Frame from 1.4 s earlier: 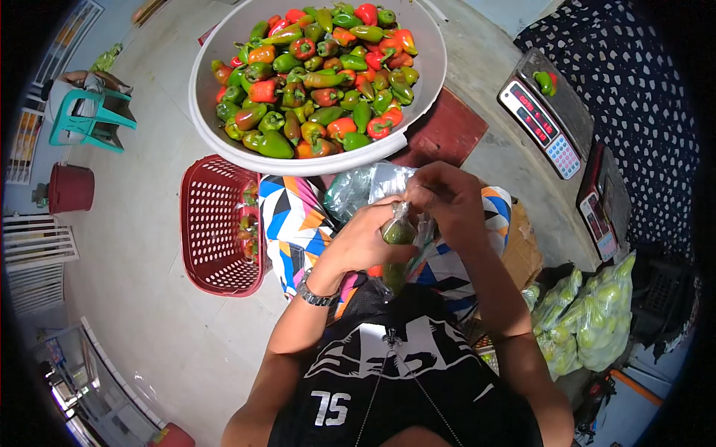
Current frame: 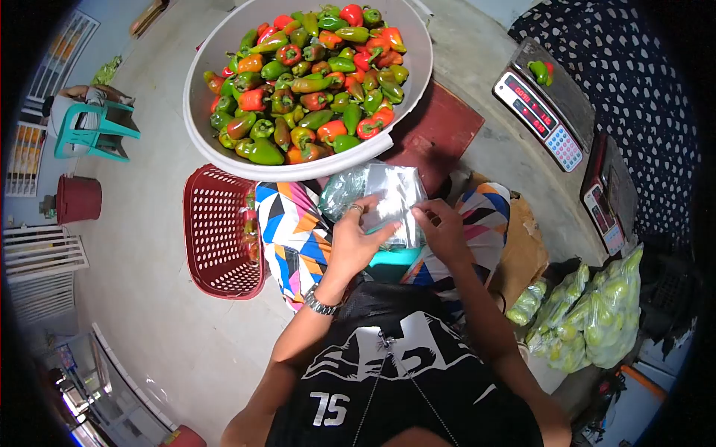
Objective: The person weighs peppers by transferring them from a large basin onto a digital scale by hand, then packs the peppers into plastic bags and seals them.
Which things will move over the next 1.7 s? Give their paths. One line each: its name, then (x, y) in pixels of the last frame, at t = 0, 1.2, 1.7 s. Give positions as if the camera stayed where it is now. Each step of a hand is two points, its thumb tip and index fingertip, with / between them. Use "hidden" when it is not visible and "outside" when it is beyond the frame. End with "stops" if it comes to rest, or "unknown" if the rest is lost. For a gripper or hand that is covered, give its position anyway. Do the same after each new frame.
empty clear plastic bag: (393, 212) (388, 227) (398, 220)
left hand: (384, 219)/(376, 209) (380, 211)/(382, 219) (392, 238)/(369, 201)
right hand: (415, 211)/(416, 209) (388, 223)/(392, 219) (428, 218)/(435, 210)

